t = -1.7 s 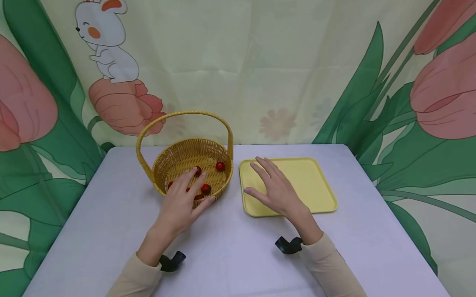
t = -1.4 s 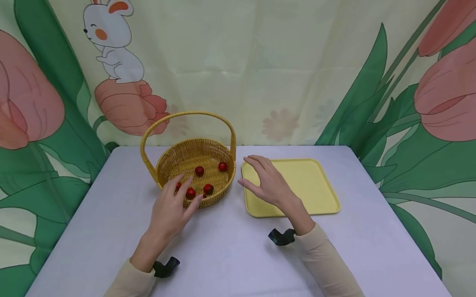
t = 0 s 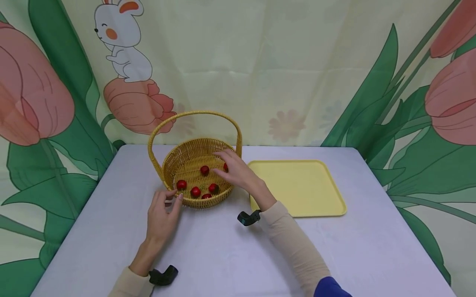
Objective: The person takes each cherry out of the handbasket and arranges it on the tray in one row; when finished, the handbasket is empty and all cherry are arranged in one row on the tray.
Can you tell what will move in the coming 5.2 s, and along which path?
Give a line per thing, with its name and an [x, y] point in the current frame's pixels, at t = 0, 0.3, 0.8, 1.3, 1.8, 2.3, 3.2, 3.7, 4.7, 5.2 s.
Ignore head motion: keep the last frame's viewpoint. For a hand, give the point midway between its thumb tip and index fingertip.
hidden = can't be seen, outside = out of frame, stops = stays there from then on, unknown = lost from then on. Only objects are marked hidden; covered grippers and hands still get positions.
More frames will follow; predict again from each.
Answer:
red cherry: [205, 171] [205, 171] [205, 170] [205, 170] [205, 166] [221, 164] [264, 171] [262, 176] [257, 174] [257, 174]
right hand: [215, 162] [207, 164] [203, 172] [201, 173] [203, 169] [222, 165] [265, 172] [264, 176] [260, 170] [243, 161]

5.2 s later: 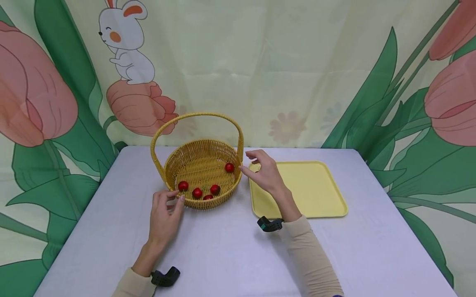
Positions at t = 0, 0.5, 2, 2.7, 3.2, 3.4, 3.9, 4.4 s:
red cherry: [230, 167] hidden hidden [204, 179] stops
right hand: [245, 162] [214, 159] [214, 173] [204, 176] [202, 178] stops

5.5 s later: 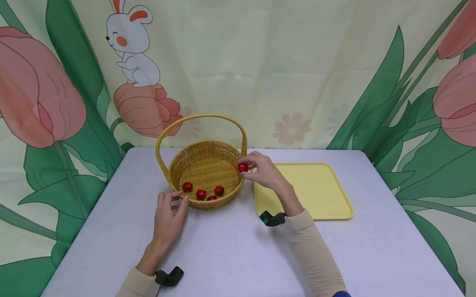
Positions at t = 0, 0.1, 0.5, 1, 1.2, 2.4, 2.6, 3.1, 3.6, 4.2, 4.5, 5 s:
red cherry: [242, 167] [247, 166] [262, 165] [273, 171] stops
right hand: [243, 170] [246, 169] [263, 166] [274, 171] [274, 174] [261, 160] [249, 160] [221, 163] [207, 171] [201, 189] [202, 194] [200, 194]

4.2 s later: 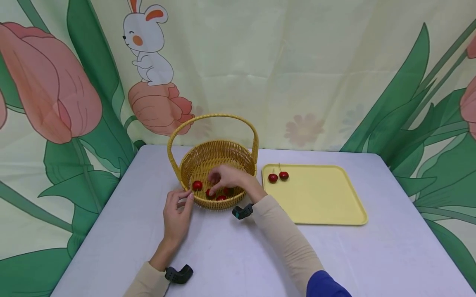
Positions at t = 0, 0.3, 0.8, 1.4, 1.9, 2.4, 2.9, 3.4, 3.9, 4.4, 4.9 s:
red cherry: [210, 194] [210, 194] [207, 191] [205, 192] [206, 191] [210, 185] [223, 177] [247, 174] [265, 172] [285, 167] [295, 175]
right hand: [211, 188] [211, 193] [210, 193] [207, 195] [208, 193] [213, 188] [225, 179] [250, 177] [268, 175] [288, 169] [299, 175]

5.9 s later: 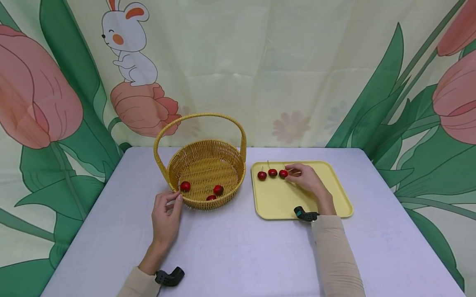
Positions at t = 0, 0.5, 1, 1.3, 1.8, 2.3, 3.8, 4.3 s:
red cherry: [218, 190] [218, 190] [218, 190] [218, 190] [218, 190] [218, 190] [211, 182] [219, 175]
right hand: [288, 173] [289, 168] [272, 161] [255, 162] [230, 169] [217, 176] [210, 186] [218, 178]

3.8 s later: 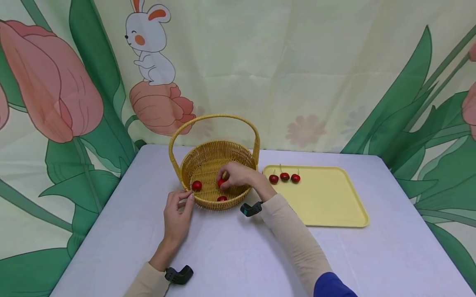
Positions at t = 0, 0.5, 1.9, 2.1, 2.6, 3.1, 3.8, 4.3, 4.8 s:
red cherry: [222, 183] [231, 176] [286, 175] [292, 172] [303, 173] [307, 176] stops
right hand: [222, 186] [230, 179] [287, 177] [293, 175] [305, 173] [308, 176] [307, 177] [309, 174] [303, 165]

